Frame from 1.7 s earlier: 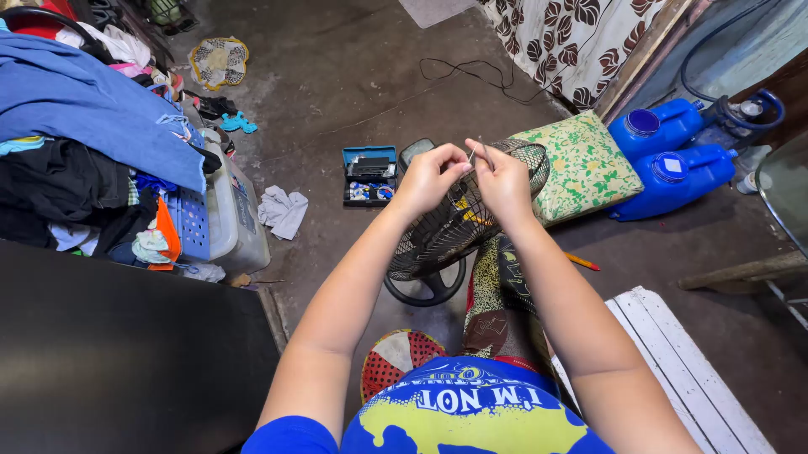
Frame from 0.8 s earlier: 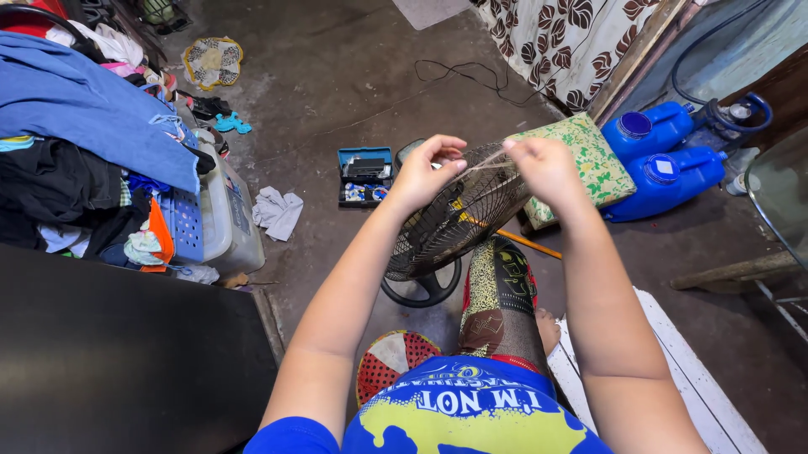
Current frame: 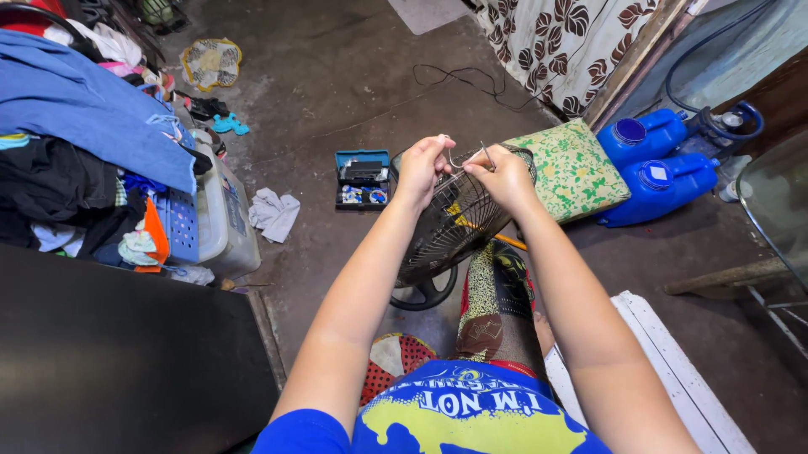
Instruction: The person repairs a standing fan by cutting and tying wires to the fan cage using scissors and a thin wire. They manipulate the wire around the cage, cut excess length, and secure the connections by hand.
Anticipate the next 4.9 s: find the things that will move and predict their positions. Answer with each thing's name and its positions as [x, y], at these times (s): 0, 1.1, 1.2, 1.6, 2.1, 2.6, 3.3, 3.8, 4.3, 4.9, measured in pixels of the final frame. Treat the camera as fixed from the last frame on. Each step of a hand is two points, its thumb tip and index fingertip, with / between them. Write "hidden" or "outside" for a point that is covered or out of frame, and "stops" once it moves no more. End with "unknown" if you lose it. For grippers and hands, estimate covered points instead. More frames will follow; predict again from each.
blue-handled scissors: [490, 161] hidden hidden [495, 168] [490, 165] [481, 173] [479, 186] [492, 186] [492, 176] [509, 193]
thin white tie wire: [454, 164] [474, 140] [482, 131] [462, 140] [459, 155] [440, 161] [441, 168] [451, 164] [462, 169] [462, 156]
left hand: [442, 138]/[451, 145] [471, 128]/[476, 137] [473, 126]/[480, 134] [457, 134]/[463, 126] [465, 190]/[465, 180] [434, 191]/[439, 182] [441, 199]/[441, 191] [454, 192]/[454, 186] [466, 196]/[466, 189] [464, 173]/[458, 171]
right hand: [469, 168]/[472, 164] [458, 175]/[466, 167] [460, 168]/[464, 161] [469, 153]/[469, 155] [469, 150]/[472, 153] [449, 158]/[448, 161] [448, 156]/[449, 160] [459, 156]/[461, 161] [459, 155]/[460, 157] [493, 144]/[488, 147]

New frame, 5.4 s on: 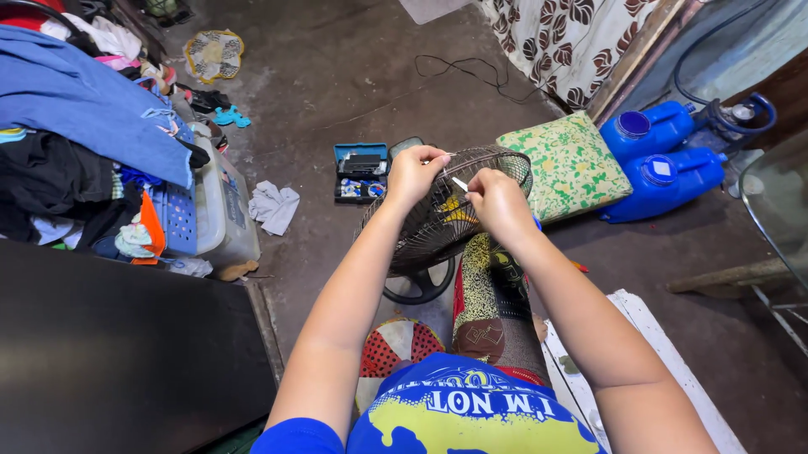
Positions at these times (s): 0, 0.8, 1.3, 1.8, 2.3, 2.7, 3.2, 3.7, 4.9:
black standing fan with wire cage: [444, 214] [438, 217] [438, 216] [447, 222] [454, 219] [463, 194] [463, 203] stops
blue-handled scissors: [505, 204] [471, 250] [453, 275] [424, 318] [424, 318] [424, 318] [410, 319] [402, 319] [384, 322]
thin white tie wire: [454, 178] [451, 180] [447, 189] [458, 169] [457, 173] [467, 201] hidden hidden hidden
left hand: [445, 159]/[442, 158] [447, 166]/[437, 167] [445, 169]/[435, 169] [457, 154]/[448, 155] [441, 166]/[444, 165] [462, 232]/[460, 219] [437, 317]/[437, 310] [360, 310]/[379, 310] [377, 312]/[381, 315]
right hand: [468, 193]/[474, 189] [458, 196]/[462, 190] [456, 202]/[468, 214] [464, 194]/[469, 174] [475, 203]/[483, 181] [475, 239]/[481, 219] [446, 307]/[446, 298] [403, 314]/[405, 314] [384, 327]/[384, 315]

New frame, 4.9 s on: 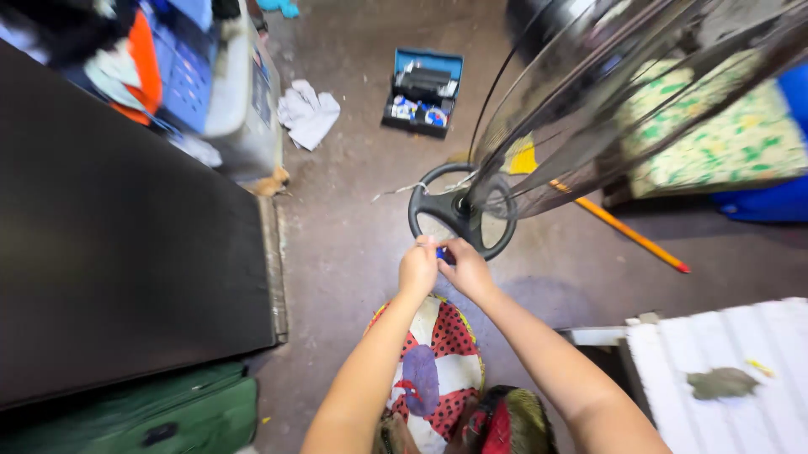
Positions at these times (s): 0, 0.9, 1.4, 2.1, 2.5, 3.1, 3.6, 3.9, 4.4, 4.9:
black standing fan with wire cage: [619, 101] [612, 115] [578, 121] [553, 125] [572, 135] [555, 147] [555, 129] [552, 130] [546, 133] [546, 138]
blue-handled scissors: [442, 253] outside outside outside outside outside outside outside outside outside
thin white tie wire: hidden outside outside outside [721, 34] [665, 40] [649, 38] [646, 24] outside [664, 0]
left hand: [431, 239]/[432, 246] outside/[797, 49] outside outside outside outside/[673, 2] outside outside outside outside
right hand: [438, 261]/[440, 245] [791, 152]/[805, 107] [796, 44]/outside [776, 29]/outside outside [763, 85]/[805, 56] [770, 52]/[805, 22] [763, 48]/[791, 14] outside/[799, 66] outside/[793, 117]

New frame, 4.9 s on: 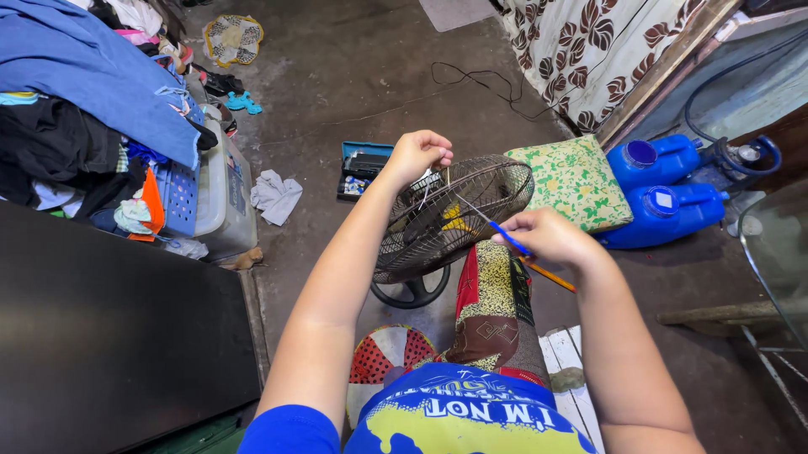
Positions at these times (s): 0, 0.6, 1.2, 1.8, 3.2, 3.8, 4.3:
blue-handled scissors: [494, 226] [481, 222] [476, 217] [473, 213] [488, 226] [499, 217] [503, 217]
left hand: [443, 151]/[447, 148] [453, 169]/[452, 160] [443, 154]/[450, 152] [434, 146]/[444, 141] [450, 199]/[450, 183] [455, 183]/[450, 180] [469, 183]/[467, 183]
right hand: [497, 241]/[501, 242] [480, 234]/[479, 235] [479, 228]/[475, 235] [476, 223]/[471, 229] [493, 242]/[487, 236] [506, 234]/[498, 232] [505, 233]/[500, 234]

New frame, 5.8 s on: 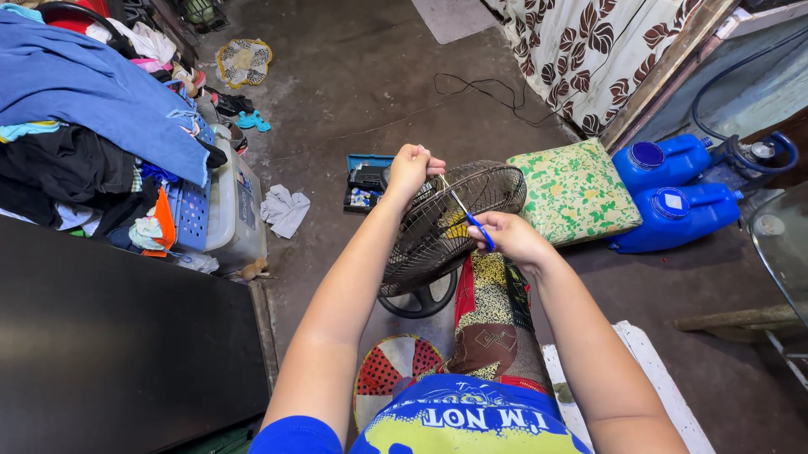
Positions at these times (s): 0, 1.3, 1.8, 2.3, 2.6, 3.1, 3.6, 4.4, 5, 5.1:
blue-handled scissors: [470, 217] [484, 229] [489, 206] [495, 223] [482, 225] [468, 218] [469, 220] [489, 230] [500, 210] [500, 215]
thin white tie wire: [442, 180] [448, 193] [447, 183] [452, 167] [441, 159] [441, 173] [439, 178] hidden hidden hidden
left hand: [426, 151]/[428, 153] [452, 199]/[452, 191] [450, 188]/[446, 181] [450, 156]/[449, 156] [430, 137]/[434, 141] [432, 152]/[433, 157] [435, 156]/[436, 160] [453, 198]/[453, 184] [455, 182]/[449, 183] [456, 175]/[450, 174]
right hand: [470, 229]/[467, 230] [490, 252]/[495, 234] [500, 228]/[502, 197] [498, 243]/[500, 234] [482, 238]/[481, 240] [473, 232]/[465, 230] [474, 230]/[467, 232] [488, 247]/[490, 239] [503, 229]/[498, 214] [512, 231]/[503, 222]

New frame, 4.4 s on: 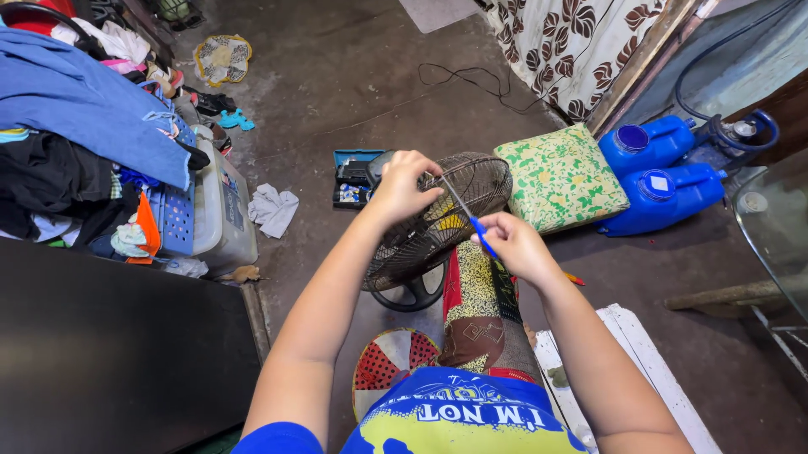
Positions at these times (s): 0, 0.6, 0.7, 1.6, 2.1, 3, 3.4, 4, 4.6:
blue-handled scissors: [473, 221] [484, 200] [484, 205] [455, 215] [455, 213] [480, 209] [506, 179] [476, 197] [464, 223]
thin white tie wire: hidden hidden hidden [428, 165] [428, 166] hidden hidden [435, 142] [414, 133]
left hand: [436, 190]/[435, 176] [437, 174]/[431, 176] [438, 167]/[432, 167] [415, 140]/[419, 144] [422, 139]/[423, 141] [438, 178]/[431, 178] [429, 169]/[424, 169] [431, 146]/[424, 147] [422, 137]/[423, 143]
right hand: [474, 238]/[475, 230] [487, 219]/[482, 205] [496, 220]/[487, 212] [459, 227]/[452, 227] [458, 226]/[453, 226] [486, 234]/[493, 213] [498, 200]/[515, 182] [476, 217]/[481, 201] [467, 233]/[463, 242]

